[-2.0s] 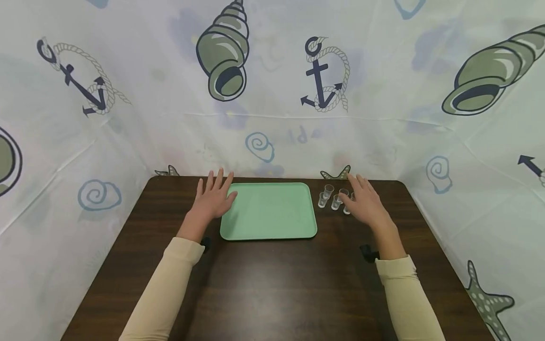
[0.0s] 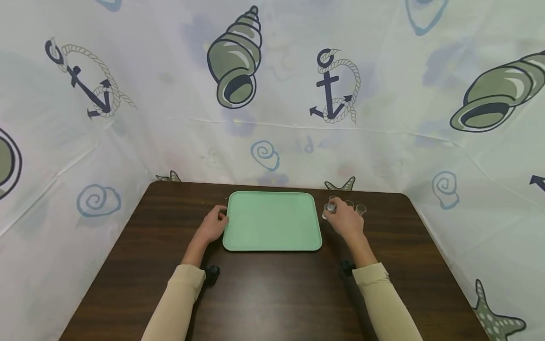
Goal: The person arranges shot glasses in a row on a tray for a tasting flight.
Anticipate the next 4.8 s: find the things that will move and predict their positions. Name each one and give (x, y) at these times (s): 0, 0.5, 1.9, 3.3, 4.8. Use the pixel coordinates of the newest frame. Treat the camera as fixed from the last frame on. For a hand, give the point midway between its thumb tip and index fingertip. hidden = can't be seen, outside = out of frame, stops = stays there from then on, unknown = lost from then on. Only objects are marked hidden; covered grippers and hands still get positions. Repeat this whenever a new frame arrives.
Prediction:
clear shot glass: (328, 211) (328, 211) (328, 210) (303, 208) (254, 212)
right hand: (321, 206) (320, 206) (323, 206) (295, 200) (244, 208)

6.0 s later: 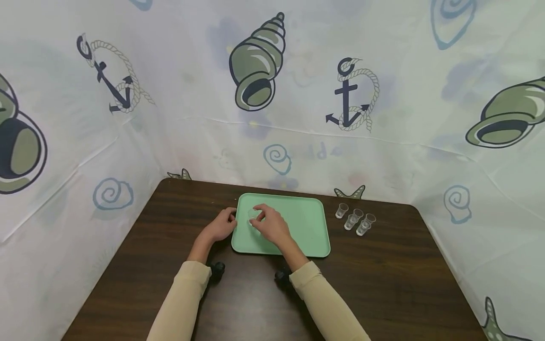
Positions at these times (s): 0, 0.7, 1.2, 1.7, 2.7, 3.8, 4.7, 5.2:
right hand: (245, 214) (260, 212) (279, 213) (304, 213) (343, 216) stops

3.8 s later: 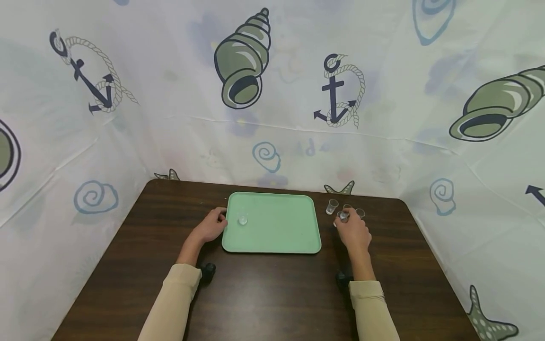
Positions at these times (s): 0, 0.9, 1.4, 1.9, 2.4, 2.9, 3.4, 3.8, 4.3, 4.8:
clear shot glass: (341, 219) (341, 220) (337, 217) (325, 213) (311, 213) (296, 213) (279, 216) (267, 217) (259, 218) (257, 217)
right hand: (334, 214) (334, 215) (332, 211) (322, 207) (305, 206) (286, 208) (270, 210) (258, 212) (250, 214) (248, 213)

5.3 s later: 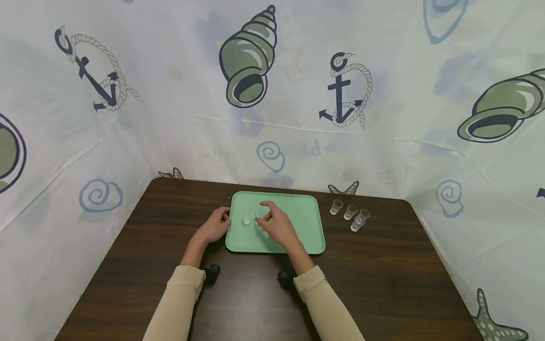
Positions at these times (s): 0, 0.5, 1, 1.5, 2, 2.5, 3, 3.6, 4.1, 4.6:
right hand: (251, 211) (263, 205) (288, 203) (308, 206) (323, 210) (341, 213) (350, 216) stops

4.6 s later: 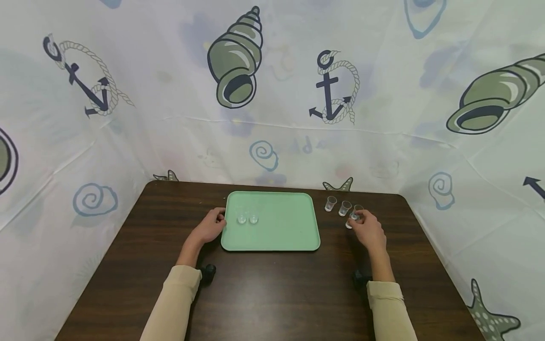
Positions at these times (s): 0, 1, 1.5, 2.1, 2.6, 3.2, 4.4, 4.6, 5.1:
clear shot glass: (353, 221) (345, 217) (339, 214) (324, 212) (315, 213) (304, 213) (276, 216) (273, 216) (268, 216)
right hand: (345, 216) (341, 212) (335, 209) (319, 207) (308, 207) (296, 207) (267, 212) (264, 212) (260, 212)

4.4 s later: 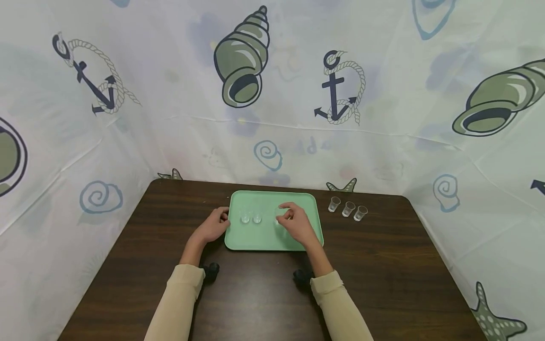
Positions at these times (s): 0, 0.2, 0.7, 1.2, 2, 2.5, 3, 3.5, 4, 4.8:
clear shot glass: (280, 216) (277, 216) (272, 216) stops
right hand: (271, 211) (268, 212) (264, 212) (262, 211) (265, 211) (274, 210) (285, 210) (302, 204) (322, 198) (327, 200)

